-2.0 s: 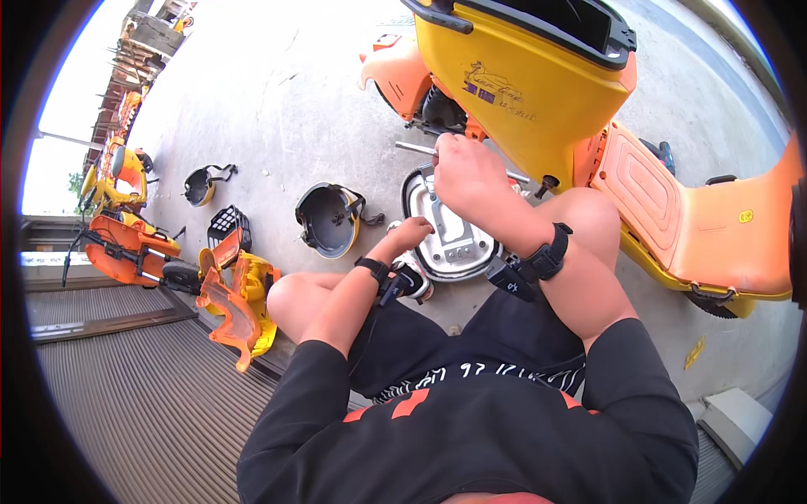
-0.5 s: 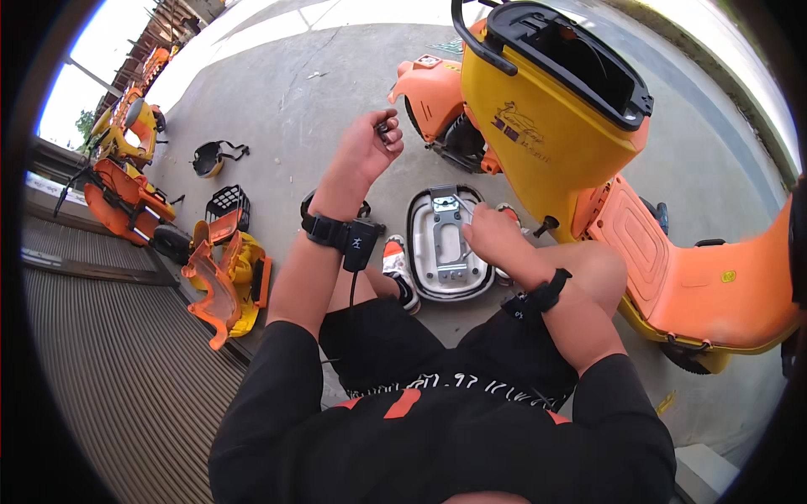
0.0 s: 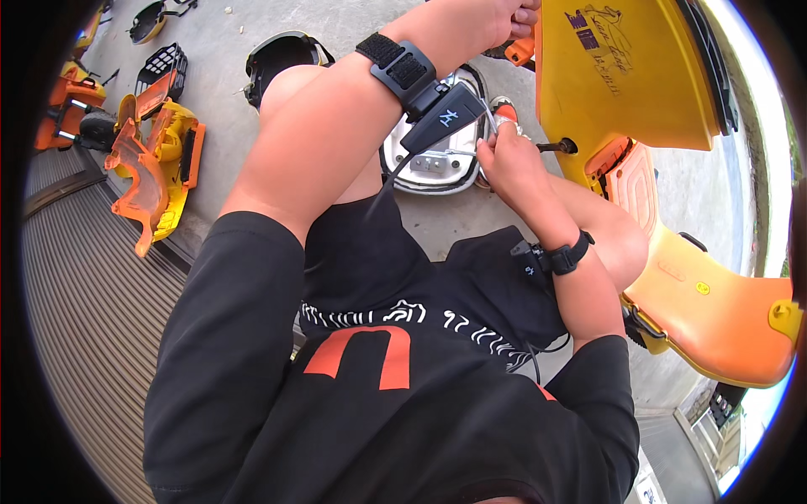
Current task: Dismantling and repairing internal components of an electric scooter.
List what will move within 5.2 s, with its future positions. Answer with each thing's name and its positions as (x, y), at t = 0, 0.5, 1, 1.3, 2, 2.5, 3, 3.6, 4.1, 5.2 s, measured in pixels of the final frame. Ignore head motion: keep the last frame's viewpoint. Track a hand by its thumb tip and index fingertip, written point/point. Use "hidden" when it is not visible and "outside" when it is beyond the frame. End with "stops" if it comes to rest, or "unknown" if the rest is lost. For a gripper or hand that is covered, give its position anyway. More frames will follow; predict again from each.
silver T-handle socket wrench: (490, 121) (482, 135) (477, 140) (478, 142) (478, 144) (472, 151) (474, 154) (480, 150) (487, 149) (448, 170)
left hand: outside outside outside outside outside outside outside/(533, 2) outside/(535, 7) outside/(537, 7) outside/(520, 7)
right hand: (478, 144)/(497, 141) (473, 156)/(490, 154) (467, 161)/(484, 158) (467, 161)/(484, 158) (467, 163)/(485, 160) (461, 170)/(478, 165) (463, 168)/(477, 164) (467, 165)/(481, 163) (472, 163)/(483, 170) (452, 191)/(459, 183)

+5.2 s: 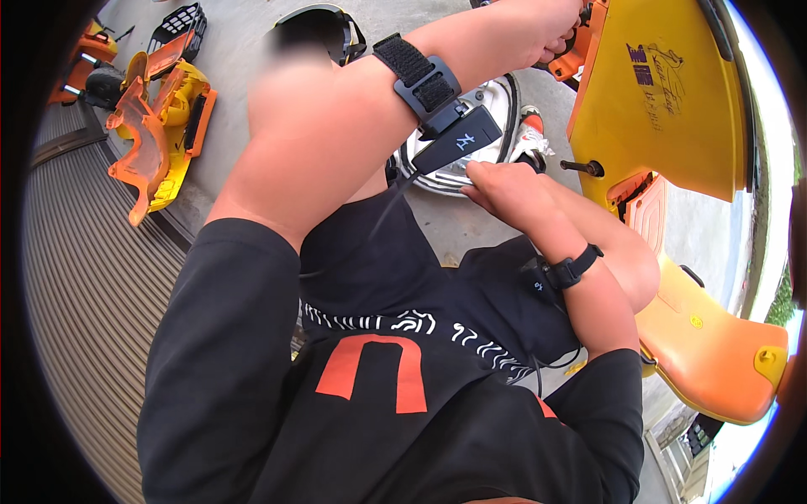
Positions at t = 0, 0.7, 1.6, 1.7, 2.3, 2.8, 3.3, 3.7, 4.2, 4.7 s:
silver T-handle socket wrench: (469, 169) (484, 218) (488, 186) (482, 175) (492, 161) (502, 201) (502, 170) (500, 182) (495, 172) (504, 174)
right hand: (470, 190)/(479, 184) (488, 200)/(486, 202) (488, 194)/(476, 146) (490, 200)/(472, 154) (496, 184)/(481, 165) (508, 183)/(490, 174) (502, 181)/(490, 151) (510, 187)/(491, 181) (496, 182)/(486, 162) (511, 171)/(498, 151)

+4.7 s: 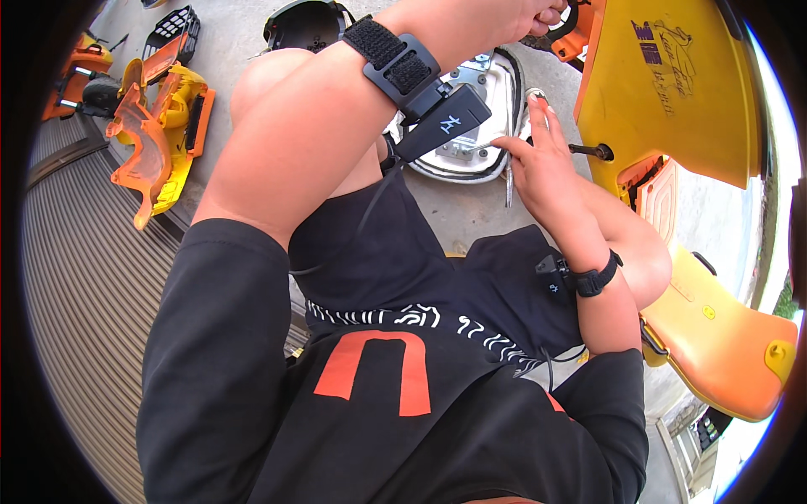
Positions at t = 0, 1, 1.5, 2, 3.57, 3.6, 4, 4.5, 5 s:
silver T-handle socket wrench: (509, 160) (502, 155) (512, 159) (507, 166) (506, 163) (505, 163) (506, 143) (479, 173) (504, 162)
right hand: (516, 156)/(502, 136) (501, 172)/(492, 140) (517, 158)/(507, 143) (514, 173)/(501, 167) (530, 159)/(511, 91) (529, 158)/(512, 91) (501, 159)/(510, 143) (512, 196)/(484, 173) (511, 171)/(499, 146)

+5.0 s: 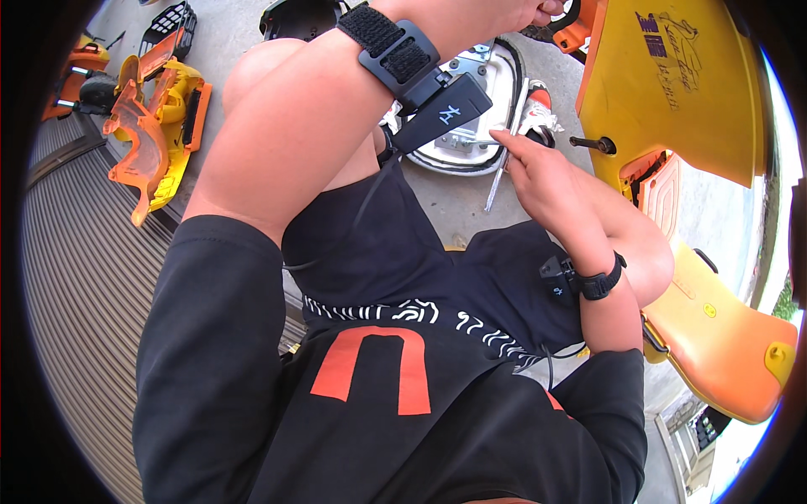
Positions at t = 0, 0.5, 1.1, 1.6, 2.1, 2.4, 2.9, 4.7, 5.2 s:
silver T-handle socket wrench: (504, 154) (507, 171) (506, 137) (507, 146) (501, 154) (507, 157) (507, 149) (506, 147) (502, 140)
right hand: (511, 163)/(499, 138) (522, 157)/(494, 135) (515, 162)/(498, 132) (505, 156)/(496, 134) (526, 159)/(507, 150) (515, 154)/(505, 141) (522, 110)/(560, 85) (502, 153)/(503, 126) (519, 157)/(494, 119)

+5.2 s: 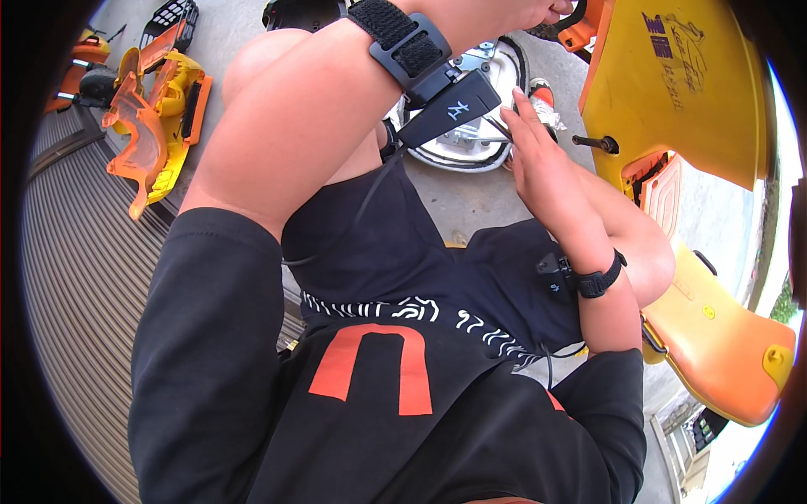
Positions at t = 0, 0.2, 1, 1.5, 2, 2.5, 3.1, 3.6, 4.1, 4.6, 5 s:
silver T-handle socket wrench: (506, 136) (501, 151) (492, 162) (505, 136) (516, 144) (506, 136) (509, 131) (505, 133) (502, 156) (513, 129) (510, 123)
right hand: (522, 154)/(497, 115) (529, 150)/(511, 136) (519, 154)/(498, 141) (513, 151)/(504, 109) (527, 143)/(508, 135) (513, 154)/(495, 129) (523, 155)/(503, 124) (521, 149)/(502, 140) (524, 150)/(504, 141) (519, 148)/(501, 122) (529, 141)/(515, 124)

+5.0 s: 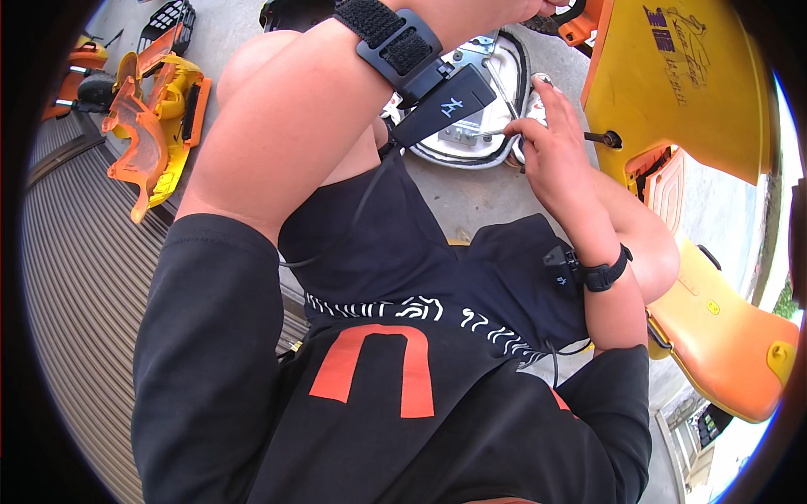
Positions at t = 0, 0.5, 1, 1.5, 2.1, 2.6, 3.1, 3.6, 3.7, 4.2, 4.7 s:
silver T-handle socket wrench: (512, 118) (502, 140) (555, 123) (620, 89) (619, 113) (612, 110) (609, 74) (607, 77) (607, 77) (603, 78) (602, 84)
left hand: outside outside outside/(498, 3) (469, 109)/(461, 112) (449, 127)/(447, 124) (476, 95)/(469, 94) (415, 111)/(418, 120) (426, 119)/(428, 133) (430, 121)/(430, 135) (425, 112)/(433, 134) (423, 115)/(434, 132)
right hand: (532, 136)/(518, 120) (524, 153)/(502, 133) (568, 137)/(565, 126) (633, 91)/(616, 84) (652, 104)/(620, 96) (646, 101)/(617, 94) (591, 88)/(577, 87) (586, 86)/(579, 87) (585, 86)/(578, 85) (579, 86)/(572, 88) (578, 92)/(572, 92)

